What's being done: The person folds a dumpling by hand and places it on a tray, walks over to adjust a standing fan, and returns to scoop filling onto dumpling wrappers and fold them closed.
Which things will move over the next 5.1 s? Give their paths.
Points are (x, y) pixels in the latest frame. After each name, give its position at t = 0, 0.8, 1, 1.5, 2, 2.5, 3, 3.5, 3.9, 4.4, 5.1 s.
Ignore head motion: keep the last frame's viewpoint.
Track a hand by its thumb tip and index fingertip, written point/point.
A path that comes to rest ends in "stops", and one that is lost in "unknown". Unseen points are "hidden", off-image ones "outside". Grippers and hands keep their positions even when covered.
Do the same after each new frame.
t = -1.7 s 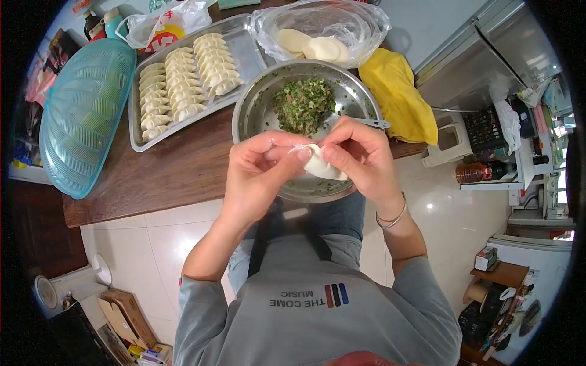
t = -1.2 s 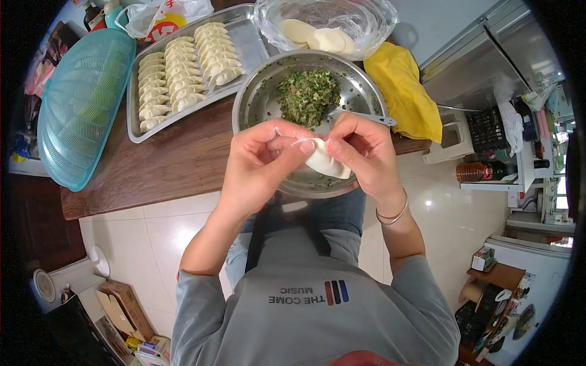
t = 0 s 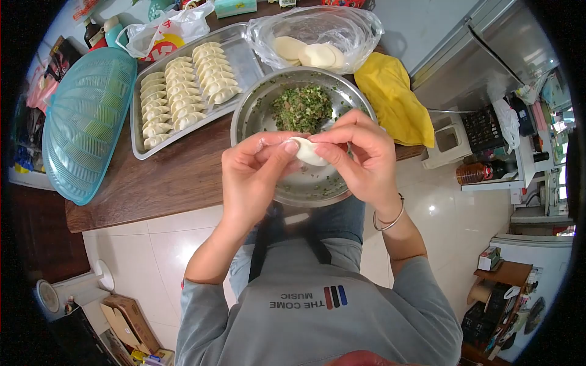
pleated dumpling: (309, 151) (316, 161) (323, 157) (321, 154) (319, 151) (322, 154) (323, 159) (326, 160) (332, 161) (315, 151) (230, 159)
left hand: (292, 145)/(298, 134) (306, 159)/(311, 144) (305, 153)/(309, 142) (304, 155)/(307, 141) (297, 152)/(300, 134) (300, 161)/(304, 141) (297, 162)/(303, 145) (309, 164)/(314, 145) (321, 166)/(329, 146) (301, 145)/(303, 111) (207, 171)/(199, 150)
right hand: (319, 149)/(319, 139) (318, 158)/(317, 141) (312, 173)/(319, 125) (317, 175)/(323, 124) (315, 173)/(325, 121) (315, 173)/(327, 120) (314, 180)/(324, 119) (314, 174)/(329, 111) (321, 170)/(332, 105) (310, 168)/(321, 101) (225, 159)/(215, 150)

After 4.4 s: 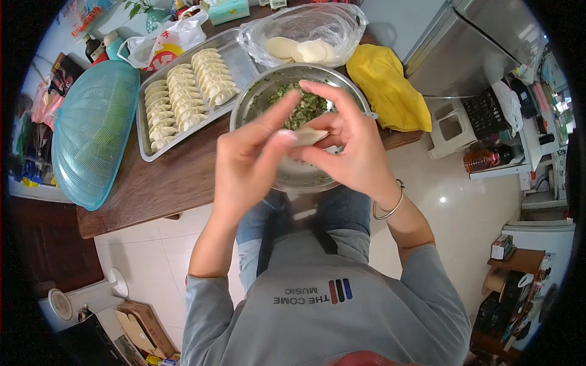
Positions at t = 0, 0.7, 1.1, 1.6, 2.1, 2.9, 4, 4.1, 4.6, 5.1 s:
pleated dumpling: (306, 137) (229, 151) (208, 99) (222, 106) (225, 105) (225, 105) hidden hidden hidden hidden
left hand: (290, 130)/(289, 99) (208, 163)/(200, 144) (165, 155)/(165, 144) (173, 153)/(175, 144) (175, 152)/(177, 144) (173, 154)/(172, 141) (100, 236)/(101, 223) (85, 258)/(84, 246) unknown
right hand: (301, 152)/(305, 88) (222, 149)/(213, 141) (206, 90)/(209, 88) (220, 95)/(222, 92) (227, 83)/(230, 81) (218, 82)/(221, 76) (76, 204)/(82, 209) (59, 250)/(64, 252) (65, 295)/(64, 290) (61, 280)/(63, 274)

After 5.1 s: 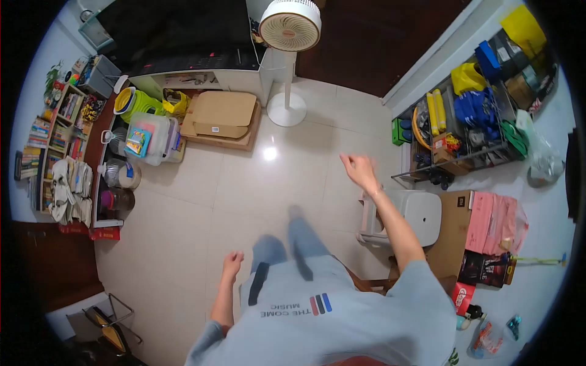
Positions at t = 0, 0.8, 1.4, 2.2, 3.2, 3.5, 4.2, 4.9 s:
white standing fan: (290, 27) (290, 27) (290, 27) (303, 31) (260, 129) (232, 149) (208, 174) (224, 192)
left hand: (240, 251)/(243, 254) (217, 217)/(221, 221) (216, 209)/(220, 214) (209, 206)/(213, 213) (209, 271)/(213, 275) (188, 279)/(192, 280) (177, 274)/(180, 275) (177, 268)/(179, 269)
right hand: (341, 157)/(347, 166) (285, 64)/(292, 68) (286, 61)/(293, 65) (283, 65)/(288, 67) (272, 114)/(277, 111) (263, 141)/(269, 137) (268, 199)/(279, 195) (245, 189)/(256, 183)

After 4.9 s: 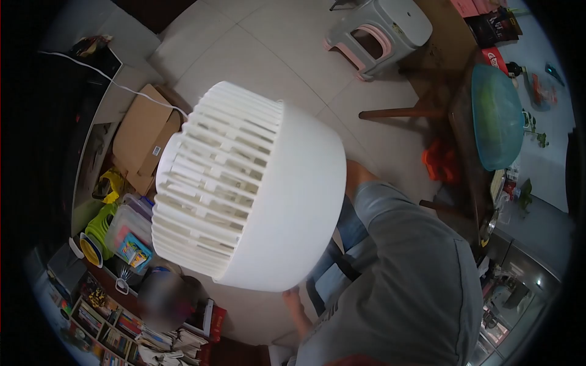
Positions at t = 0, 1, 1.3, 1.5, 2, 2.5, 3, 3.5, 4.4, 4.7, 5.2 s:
white standing fan: (251, 188) (224, 186) stops
left hand: (291, 282)/(291, 279) (275, 265)/(275, 261) (296, 242)/(292, 239) (326, 217)/(318, 215) (413, 178)/(409, 174) (408, 158)/(406, 152) (419, 178)/(419, 173) (455, 215)/(460, 212) (506, 216)/(507, 217) (499, 207)/(501, 207) (496, 208)/(500, 211)
right hand: (247, 152)/(248, 132) (340, 178)/(340, 172) (399, 205)/(399, 204) (418, 218)/(417, 218) (432, 241)/(429, 242) (434, 241)/(431, 246) (436, 207)/(433, 205) (444, 223)/(442, 220) (503, 232)/(502, 230) (503, 218)/(503, 217) (497, 216)/(498, 215)

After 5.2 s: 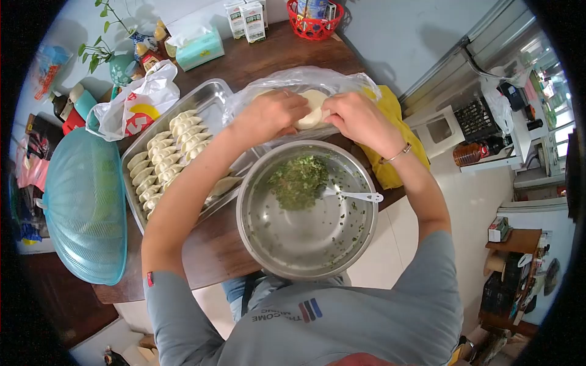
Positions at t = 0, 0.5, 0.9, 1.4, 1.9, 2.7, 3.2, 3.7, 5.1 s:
round dumpling wrapper: (310, 108) (309, 108) (316, 118) (303, 176) (268, 202) (236, 270) (283, 282) stops
metal spoon: (353, 195) (353, 195) (353, 195) (352, 190) (329, 197) (321, 209) (323, 217) (326, 231) (304, 220)
scoop of green filling: hidden hidden hidden hidden hidden hidden hidden (301, 243) (273, 247)
left hand: (292, 129)/(309, 109) (292, 127)/(299, 117) (294, 91)/(298, 94) (308, 175)/(308, 139) (258, 230)/(273, 188) (235, 270)/(242, 264) (285, 282)/(292, 275) (278, 280)/(285, 273) (281, 283)/(286, 275)
right hand: (332, 117)/(330, 111) (325, 118)/(325, 113) (378, 109)/(375, 116) (364, 210)/(378, 195) (344, 218)/(341, 209) (342, 230)/(330, 228) (337, 234)/(328, 231) (345, 243)/(334, 243) (304, 222)/(302, 226)

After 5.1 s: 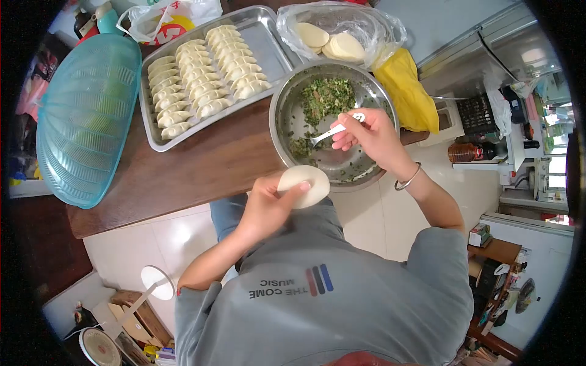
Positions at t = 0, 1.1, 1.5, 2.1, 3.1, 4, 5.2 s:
round dumpling wrapper: (304, 186) (308, 134) (314, 125) (310, 126) (317, 131) (249, 136) (257, 159)
metal spoon: (331, 132) (368, 109) (366, 109) (343, 117) (366, 114) (371, 113) (365, 111)
scoop of green filling: (301, 145) (334, 114) (326, 107) (309, 128) (318, 129) (247, 135) (255, 158)
left hand: (307, 185)/(309, 180) (279, 116)/(304, 112) (285, 115)/(307, 111) (275, 110)/(300, 110) (284, 113)/(310, 115) (214, 130)/(231, 119) (229, 147)/(251, 142)
right hand: (341, 119)/(334, 128) (405, 102)/(386, 103) (401, 111)/(383, 108) (388, 142)/(383, 135) (405, 117)/(394, 114) (388, 114)/(383, 114) (377, 120)/(373, 117)

